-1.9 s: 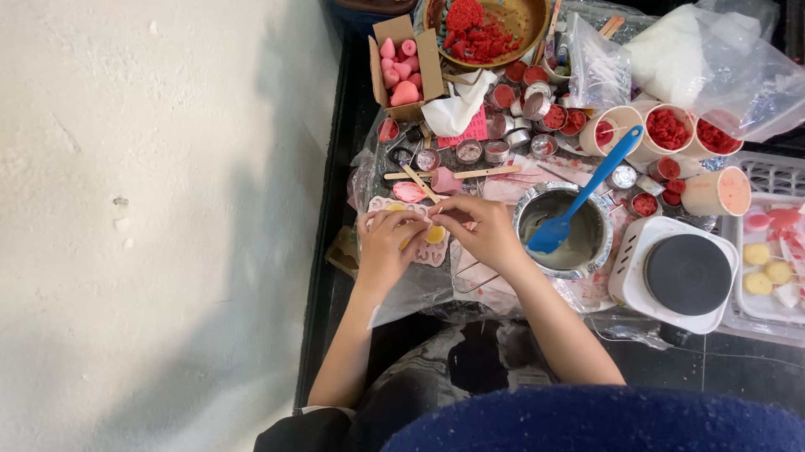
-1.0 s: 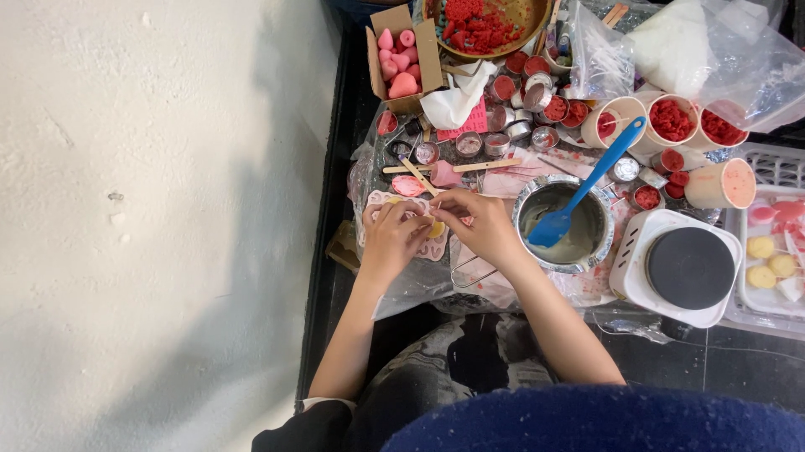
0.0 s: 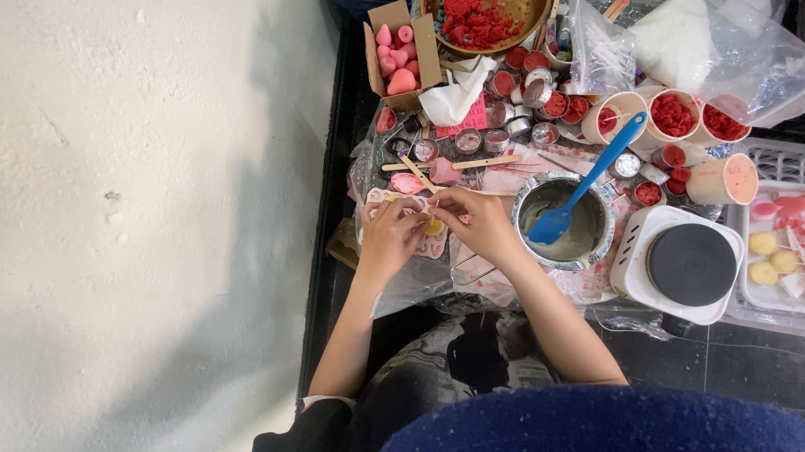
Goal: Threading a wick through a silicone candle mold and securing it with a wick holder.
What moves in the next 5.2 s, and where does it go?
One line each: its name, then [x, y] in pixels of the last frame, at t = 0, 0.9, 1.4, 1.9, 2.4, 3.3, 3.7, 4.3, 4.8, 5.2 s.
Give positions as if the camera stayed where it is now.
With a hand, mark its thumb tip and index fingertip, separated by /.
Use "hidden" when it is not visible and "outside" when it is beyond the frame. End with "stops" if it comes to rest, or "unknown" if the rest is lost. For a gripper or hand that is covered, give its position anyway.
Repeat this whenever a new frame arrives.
wooden wick holder stick: [487, 161] [487, 161] [487, 161] [479, 164] [466, 158] [432, 189] [427, 198] [428, 200] [426, 205] [419, 215]
left hand: [426, 226]/[427, 220] [429, 227]/[427, 221] [429, 228]/[427, 220] [437, 228]/[435, 221] [432, 227]/[431, 221] [433, 226]/[432, 219] [434, 227]/[432, 221] [433, 228]/[433, 221] [431, 228]/[431, 219] [413, 230]/[404, 201]
right hand: [433, 213]/[434, 200] [435, 216]/[436, 205] [478, 194]/[475, 184] [496, 157]/[494, 160] [463, 165]/[468, 155] [457, 203]/[453, 192] [452, 210]/[448, 188] [455, 211]/[455, 189] [454, 214]/[452, 189] [445, 224]/[446, 195]

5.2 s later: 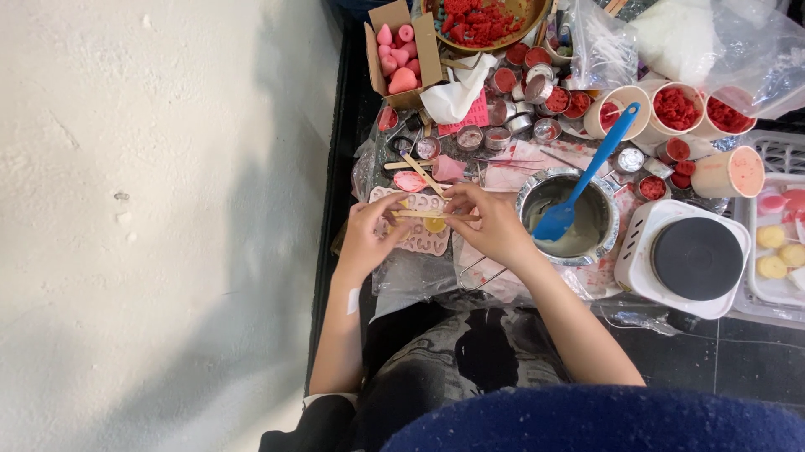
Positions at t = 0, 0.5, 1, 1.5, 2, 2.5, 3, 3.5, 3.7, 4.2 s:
wooden wick holder stick: [421, 213] [432, 213] [435, 215] [435, 217] [441, 224] [438, 223] [446, 231] stops
small clear bag of wicks: [605, 49] [605, 49] [605, 49] [605, 49] [605, 49] [605, 49] [605, 49] [618, 31] [623, 28] [628, 51]
left hand: [415, 228]/[407, 199] [413, 215]/[418, 203] [414, 207]/[421, 196] [415, 204]/[423, 189] [415, 209]/[423, 194] [420, 214]/[427, 200] [426, 187]/[433, 176] [572, 83]/[580, 68] [601, 62]/[609, 49] [601, 63]/[600, 67]
right hand: [448, 222]/[448, 192] [447, 233]/[445, 199] [445, 233]/[444, 201] [442, 235]/[444, 204] [449, 229]/[450, 210] [438, 222]/[443, 212] [482, 211]/[482, 184] [601, 52]/[631, 37] [613, 52]/[624, 47] [628, 70]/[628, 66]

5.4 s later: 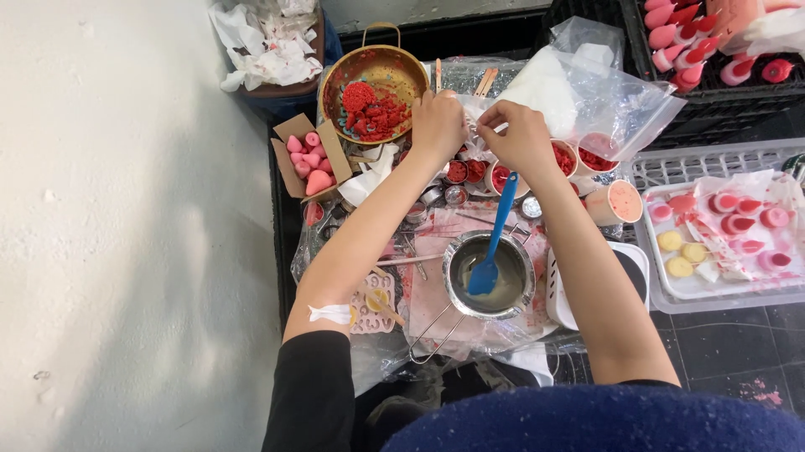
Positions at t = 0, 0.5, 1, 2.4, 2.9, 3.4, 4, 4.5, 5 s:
white candle wick: hidden [463, 122] [388, 143] [306, 282] [312, 286] [315, 285] stops
small clear bag of wicks: [477, 122] [476, 119] [464, 114] [430, 127] stops
left hand: [459, 123]/[456, 125] [464, 124]/[459, 122] [356, 142]/[351, 142] [305, 287]/[300, 281] [310, 289]/[305, 286] [314, 287]/[310, 283] [316, 287]/[311, 284] stops
right hand: [481, 129]/[484, 125] [484, 128]/[488, 121] [440, 152]/[444, 122] [332, 258]/[325, 236] [344, 254]/[341, 241] stops

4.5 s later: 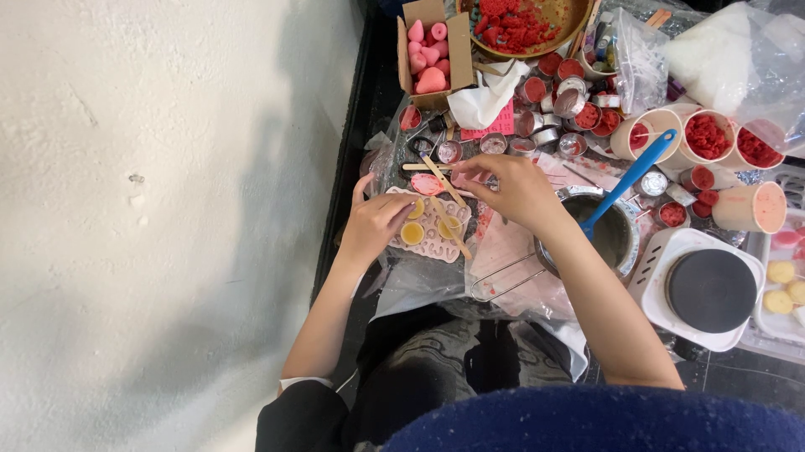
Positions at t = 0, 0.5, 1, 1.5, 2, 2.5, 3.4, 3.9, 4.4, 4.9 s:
wooden wick holder stick: [444, 181] [444, 181] [444, 181] [444, 181] [444, 181] [444, 181] [448, 183] [432, 128] [428, 168] [403, 194]
right hand: [458, 185]/[459, 171] [459, 185]/[459, 170] [460, 185]/[463, 171] [465, 187]/[464, 170] [466, 187]/[465, 172] [478, 193]/[478, 183] [417, 171]/[424, 164] [426, 132]/[434, 123] [445, 181]/[413, 158] [427, 189]/[403, 171]

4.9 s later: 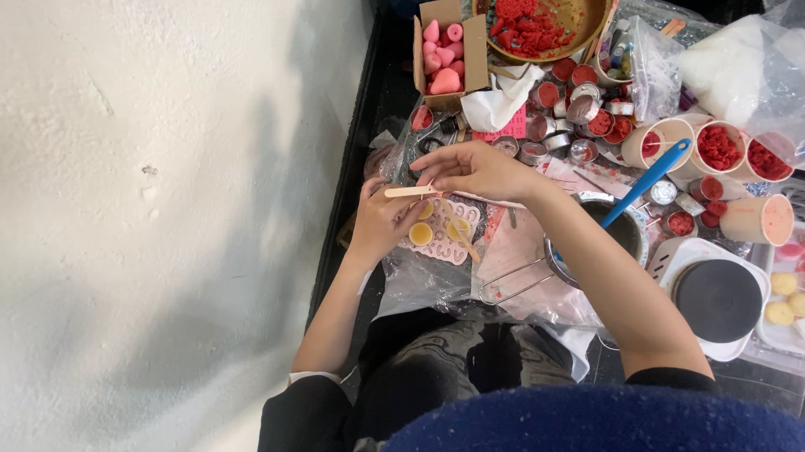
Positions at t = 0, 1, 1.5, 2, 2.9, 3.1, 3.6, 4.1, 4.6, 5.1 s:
wooden wick holder stick: [413, 191] [406, 204] [412, 203] [420, 207] stops
left hand: [424, 205]/[425, 196] [424, 206]/[418, 201] [404, 216]/[396, 192] [401, 217]/[398, 205] [402, 217]/[402, 204] [402, 216]/[402, 204] [401, 215]/[401, 202] [401, 213]/[399, 203] [405, 215]/[403, 199] [404, 214]/[406, 201]
right hand: [438, 186]/[414, 168] [429, 198]/[406, 181] [435, 197]/[412, 180] [441, 188]/[429, 177] [454, 191]/[435, 178] [451, 191]/[434, 179] [444, 193]/[434, 180] [446, 194]/[436, 180] [458, 184]/[446, 168] [459, 201]/[455, 191]

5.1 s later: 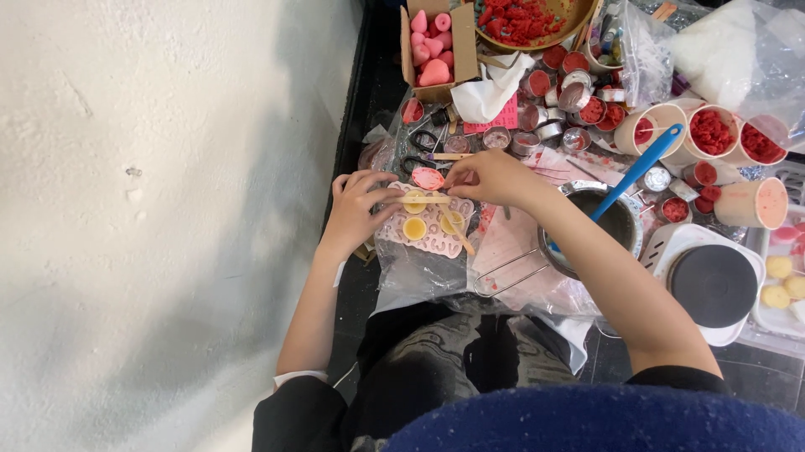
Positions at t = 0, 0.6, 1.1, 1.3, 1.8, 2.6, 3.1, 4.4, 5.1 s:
white candle wick: hidden hidden hidden hidden hidden [635, 56] [527, 63] [379, 167] [401, 224]
small clear bag of wicks: [646, 59] [646, 59] [646, 59] [656, 46] [652, 53] [660, 53] stops
left hand: [399, 209]/[399, 196] [403, 207]/[401, 186] [540, 109]/[541, 100] [610, 75]/[622, 60] [636, 70]/[626, 63] [615, 42]/[619, 41] [498, 63]/[489, 61] [340, 171]/[338, 172] [378, 219]/[373, 219]
right hand: [454, 194]/[449, 185] [469, 183]/[465, 172] [682, 69]/[691, 61] [651, 72]/[673, 64] [655, 67]/[656, 65] [657, 69]/[657, 68] [589, 87]/[603, 41] [502, 160]/[495, 139] [498, 160]/[493, 142]

